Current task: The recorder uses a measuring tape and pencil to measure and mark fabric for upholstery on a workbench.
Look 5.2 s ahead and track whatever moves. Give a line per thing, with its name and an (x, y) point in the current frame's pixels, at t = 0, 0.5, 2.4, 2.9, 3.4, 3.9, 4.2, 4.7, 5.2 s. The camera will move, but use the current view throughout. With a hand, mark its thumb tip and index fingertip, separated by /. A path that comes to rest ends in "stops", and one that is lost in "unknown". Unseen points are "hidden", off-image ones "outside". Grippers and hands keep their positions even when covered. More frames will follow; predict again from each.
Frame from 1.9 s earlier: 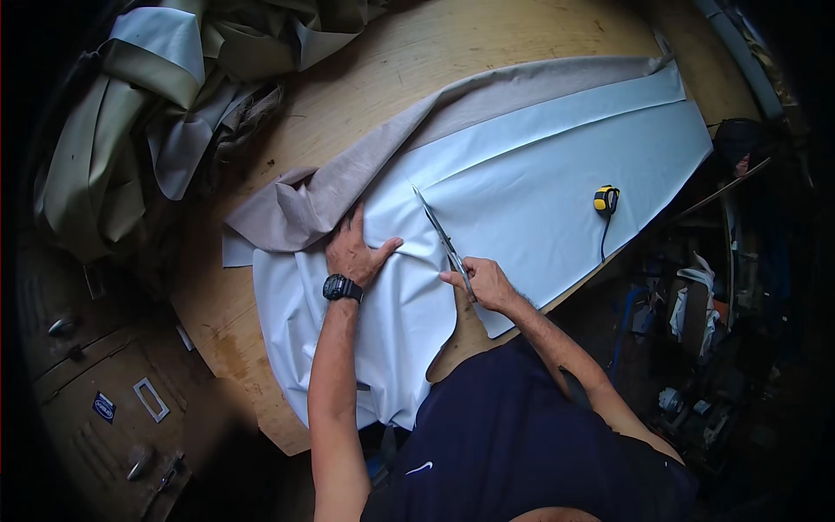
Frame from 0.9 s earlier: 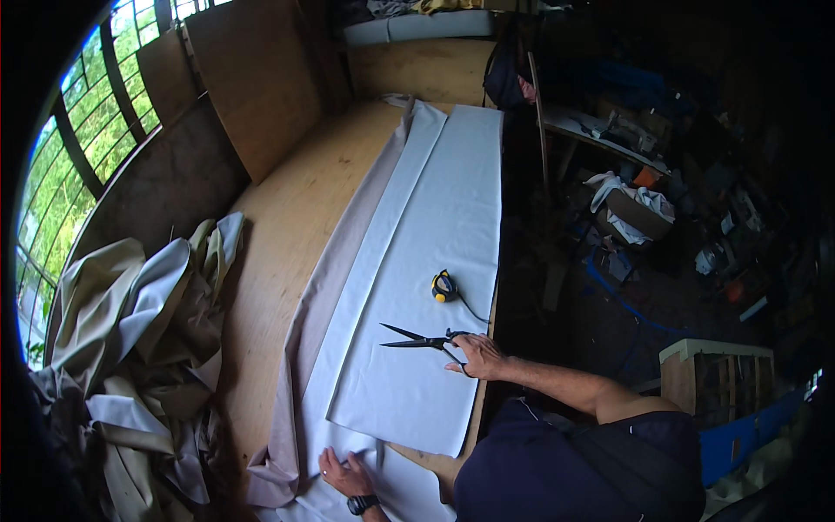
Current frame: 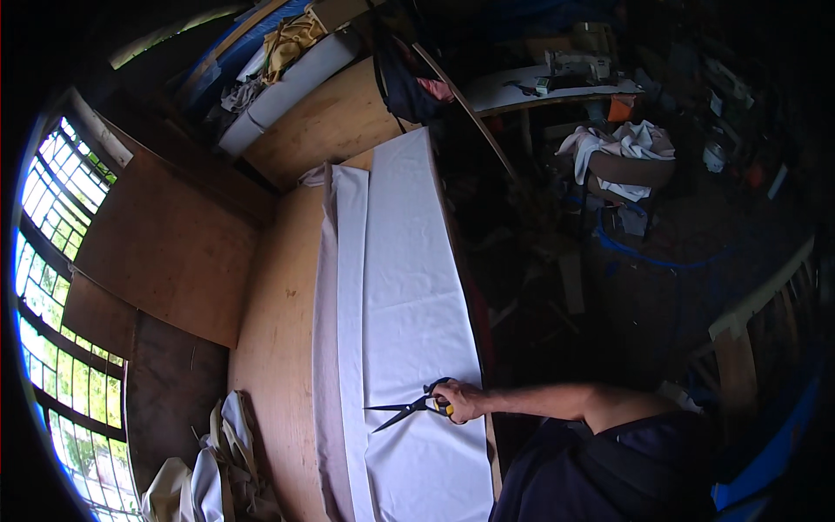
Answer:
large metal scissors: (417, 406) (562, 304) (499, 204) (525, 195) (545, 197) (602, 223) (620, 232) (652, 242) (641, 252)
yellow and black tape measure: (442, 403) (565, 326) (502, 212) (526, 210) (540, 212) (585, 233) (608, 237) (641, 242) (630, 250)
rectangular white fabric panel with taupe back: (415, 320) (415, 287) (402, 214) (419, 180) (421, 168) (444, 153) (471, 147) (519, 138) (621, 118)
left hand: (447, 500)/(427, 502) (399, 414)/(397, 417) (361, 285)/(358, 276) (419, 163)/(419, 165) (477, 161)/(478, 162) (514, 170)/(514, 171) (554, 160)/(553, 160) (541, 101)/(542, 100) (632, 71)/(631, 70)
right hand: (450, 415)/(436, 395) (565, 338)/(567, 325) (504, 221)/(505, 217) (522, 215)/(531, 211) (535, 216)/(544, 216) (589, 230)/(592, 234) (608, 237)/(611, 246) (637, 241)/(641, 250) (628, 252)/(633, 257)

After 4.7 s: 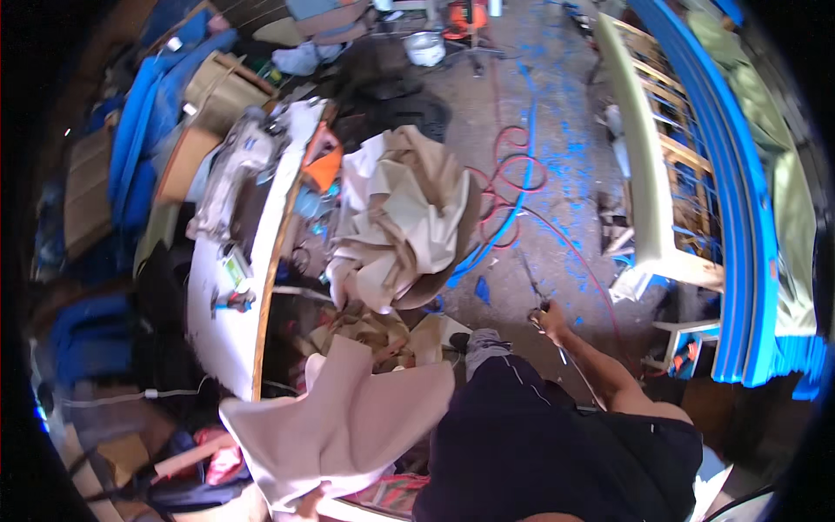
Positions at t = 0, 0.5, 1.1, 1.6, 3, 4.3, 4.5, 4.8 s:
large metal scissors: (538, 294) (542, 320) (439, 339) outside hidden hidden hidden hidden
yellow and black tape measure: (536, 318) (539, 345) (467, 339) (380, 519) hidden (734, 374) stops
rectangular white fabric panel with taupe back: (342, 420) (365, 215) (452, 186) stops
left hand: (330, 429)/(320, 414) (332, 176)/(322, 162) (436, 449)/(430, 445) outside/(444, 518) (605, 438)/(590, 430) (733, 373)/(730, 366) stops
right hand: (529, 318)/(536, 313) (535, 340)/(541, 335) (474, 350)/(459, 339) (392, 519)/(373, 518) (591, 436)/(588, 433) (749, 374)/(750, 369) stops

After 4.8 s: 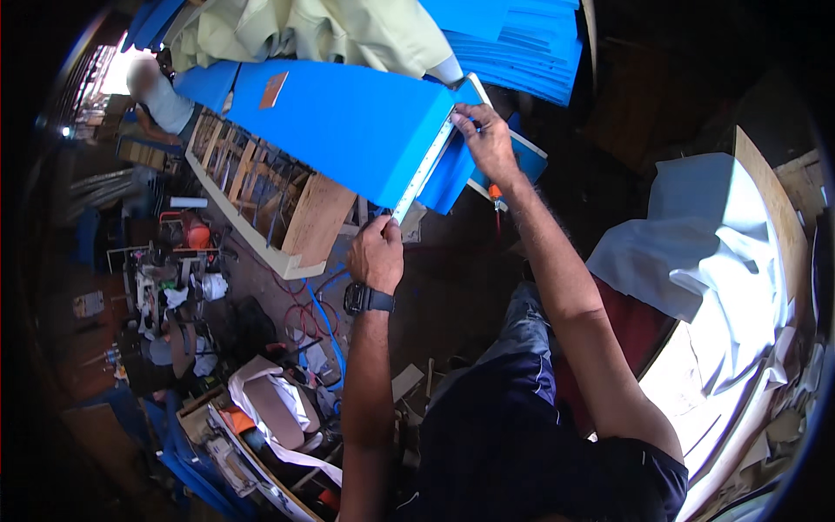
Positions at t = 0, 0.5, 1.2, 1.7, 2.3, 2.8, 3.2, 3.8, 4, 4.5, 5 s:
yellow and black tape measure: (395, 222) (391, 234) stops

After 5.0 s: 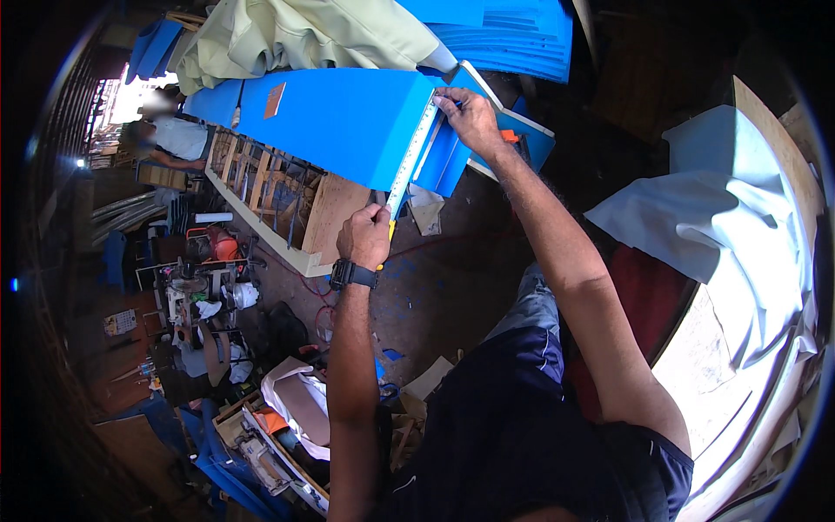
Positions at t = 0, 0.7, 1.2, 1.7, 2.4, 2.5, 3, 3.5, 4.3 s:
yellow and black tape measure: (390, 223) (390, 224) (390, 224) (390, 224) (412, 218) (429, 238) (462, 301) (423, 314) (682, 287)
white and taupe fabric with long narrow tail: (715, 222) (715, 222) (715, 222) (715, 222) (715, 222) (715, 222) (715, 222) (743, 229) (694, 476)
left hand: (386, 207)/(381, 213) (386, 208)/(381, 213) (386, 208)/(381, 213) (386, 209)/(382, 209) (405, 212)/(405, 212) (423, 224)/(425, 225) (476, 290)/(477, 289) (436, 300)/(438, 298) (709, 284)/(700, 283)
right hand: (438, 100)/(439, 93) (439, 100)/(440, 93) (439, 99)/(440, 92) (439, 100)/(441, 92) (463, 106)/(464, 91) (494, 132)/(494, 113) (560, 374)/(562, 370) (670, 215)/(659, 223) outside

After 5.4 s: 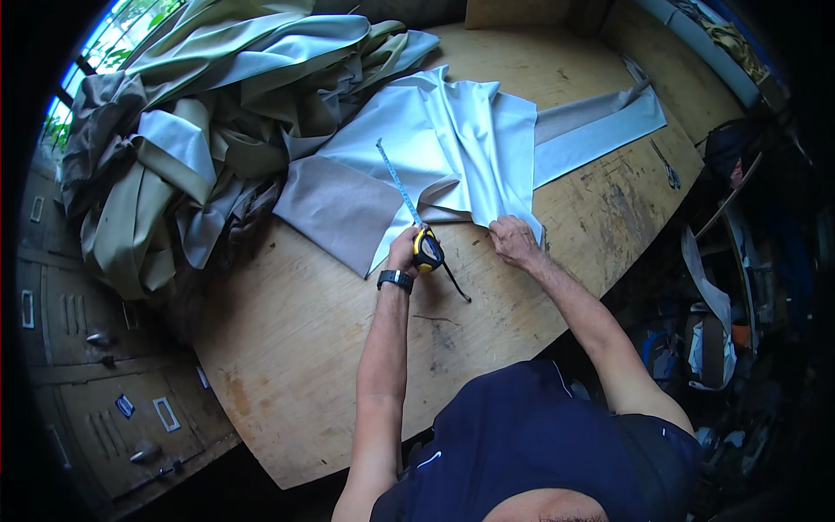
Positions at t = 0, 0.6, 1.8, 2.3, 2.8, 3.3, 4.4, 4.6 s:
yellow and black tape measure: (427, 249) (309, 269) (343, 431) (193, 421) (360, 424) (381, 442) (478, 328) (475, 366)
white and taupe fabric with long narrow tail: (424, 157) (442, 196) (426, 263) (436, 177) (441, 270) (463, 277) (481, 292) (481, 292)
left hand: (414, 225)/(424, 229) (294, 249)/(305, 245) (328, 411)/(331, 413) (166, 388)/(175, 371) (350, 401)/(352, 403) (374, 430)/(371, 430) (462, 353)/(455, 347) (475, 366)/(467, 367)
right hand: (494, 232)/(496, 231) (434, 325)/(439, 319) (541, 320)/(545, 316) (654, 138)/(656, 129) (559, 276)/(557, 274) (576, 302)/(582, 298) (565, 362)/(563, 357) (553, 358)/(554, 351)

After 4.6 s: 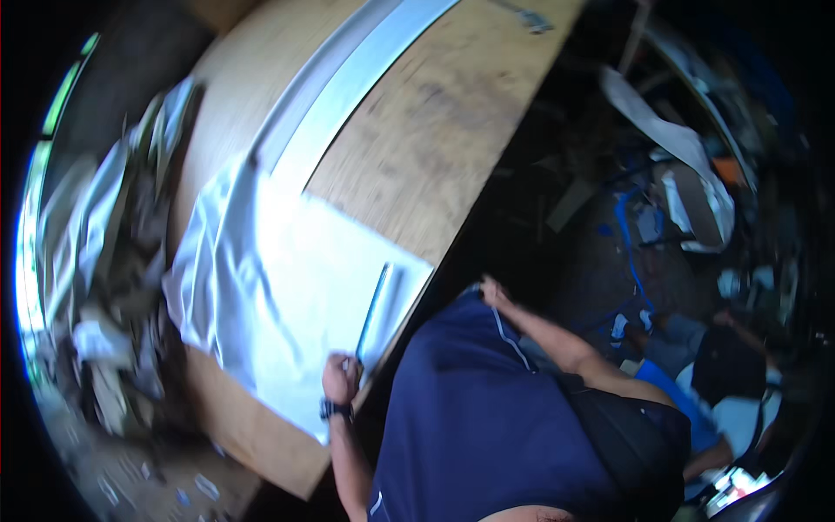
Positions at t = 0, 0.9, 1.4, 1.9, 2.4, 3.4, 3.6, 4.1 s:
yellow and black tape measure: (356, 365) (368, 343) (369, 339) (356, 372) (357, 370) (358, 371) (358, 371) hidden
blue pencil: hidden (478, 341) (423, 231) (430, 227) (432, 228) (441, 296) (419, 313) (406, 319)
left hand: (354, 366)/(349, 369) (366, 339)/(367, 341) (367, 337)/(368, 337) (356, 369)/(351, 370) (356, 370)/(351, 374) unknown
right hand: (472, 298)/(474, 286) (464, 350)/(464, 354) (420, 253)/(431, 250) (422, 252)/(431, 248) (423, 251)/(432, 247) (435, 284)/(418, 308) (409, 306)/(401, 323) (393, 329)/(391, 331)

